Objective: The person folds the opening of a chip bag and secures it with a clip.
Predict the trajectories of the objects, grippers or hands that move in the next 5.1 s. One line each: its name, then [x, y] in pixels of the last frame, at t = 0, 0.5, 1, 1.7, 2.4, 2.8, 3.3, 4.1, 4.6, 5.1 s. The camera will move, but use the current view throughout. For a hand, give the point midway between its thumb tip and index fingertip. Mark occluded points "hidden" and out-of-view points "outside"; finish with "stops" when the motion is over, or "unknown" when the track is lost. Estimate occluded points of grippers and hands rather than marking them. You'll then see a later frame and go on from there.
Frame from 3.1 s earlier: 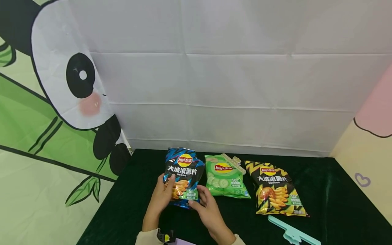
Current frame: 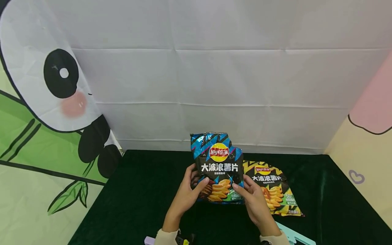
blue Lay's chip bag: [218, 169] [216, 174] [218, 178] [219, 186] [217, 190] stops
left hand: [197, 169] [198, 174] [200, 177] [199, 179] [189, 153] [208, 154] [210, 160] stops

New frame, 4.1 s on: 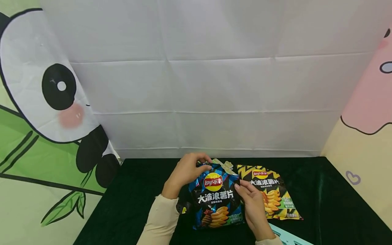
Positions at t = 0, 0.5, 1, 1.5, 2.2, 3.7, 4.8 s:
left hand: [206, 165] [205, 165] [206, 167] [206, 167] [210, 167] [195, 165] [174, 221]

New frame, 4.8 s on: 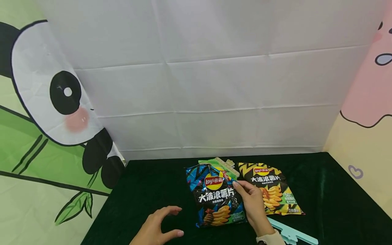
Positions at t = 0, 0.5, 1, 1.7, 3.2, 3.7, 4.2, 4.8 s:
purple bag clip: hidden hidden outside [174, 239] [172, 209] [180, 192] [196, 180] [212, 159]
left hand: [176, 217] [175, 238] [174, 241] [173, 225] [164, 208] [172, 190] [188, 177] [204, 156]

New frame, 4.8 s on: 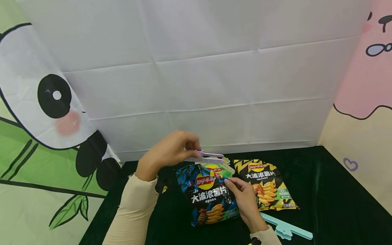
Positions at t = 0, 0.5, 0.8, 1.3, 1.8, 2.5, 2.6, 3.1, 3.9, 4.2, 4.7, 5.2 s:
purple bag clip: [203, 158] [208, 161] [208, 165] [211, 168] [214, 172] [219, 174] [219, 174] [219, 174] [220, 177] stops
left hand: [195, 156] [204, 157] [203, 161] [205, 164] [210, 167] [216, 170] [216, 169] [216, 170] [217, 174] stops

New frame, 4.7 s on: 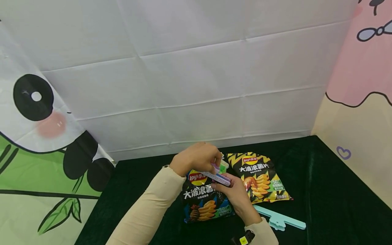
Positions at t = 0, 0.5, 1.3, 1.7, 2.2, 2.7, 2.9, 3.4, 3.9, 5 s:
blue Lay's chip bag: [203, 191] [203, 192] [202, 191] [201, 190] [200, 189] [201, 190] [201, 190] [201, 189] [199, 190] [165, 189]
purple bag clip: [214, 176] [214, 176] [210, 172] [210, 172] [211, 171] [211, 171] [211, 171] [211, 171] [208, 171] [175, 169]
left hand: [212, 171] [212, 170] [182, 150] [156, 162] [166, 185] [183, 195] [187, 197] [189, 197] [187, 198] [153, 198]
right hand: [208, 179] [208, 179] [208, 179] [209, 178] [208, 179] [209, 179] [209, 179] [208, 179] [206, 179] [172, 178]

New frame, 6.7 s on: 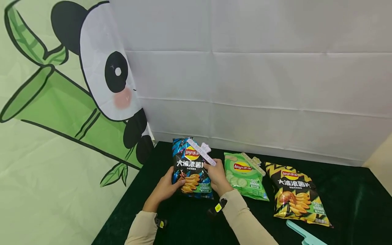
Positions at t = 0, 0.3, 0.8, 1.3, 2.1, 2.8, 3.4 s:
purple bag clip: [202, 151] [202, 152] [201, 156] [201, 157] stops
left hand: [176, 171] [175, 171] [174, 171] [174, 171] [175, 168] [195, 161] [221, 160]
right hand: [202, 161] [203, 163] [202, 165] [202, 165] [205, 166] [222, 163] [249, 160]

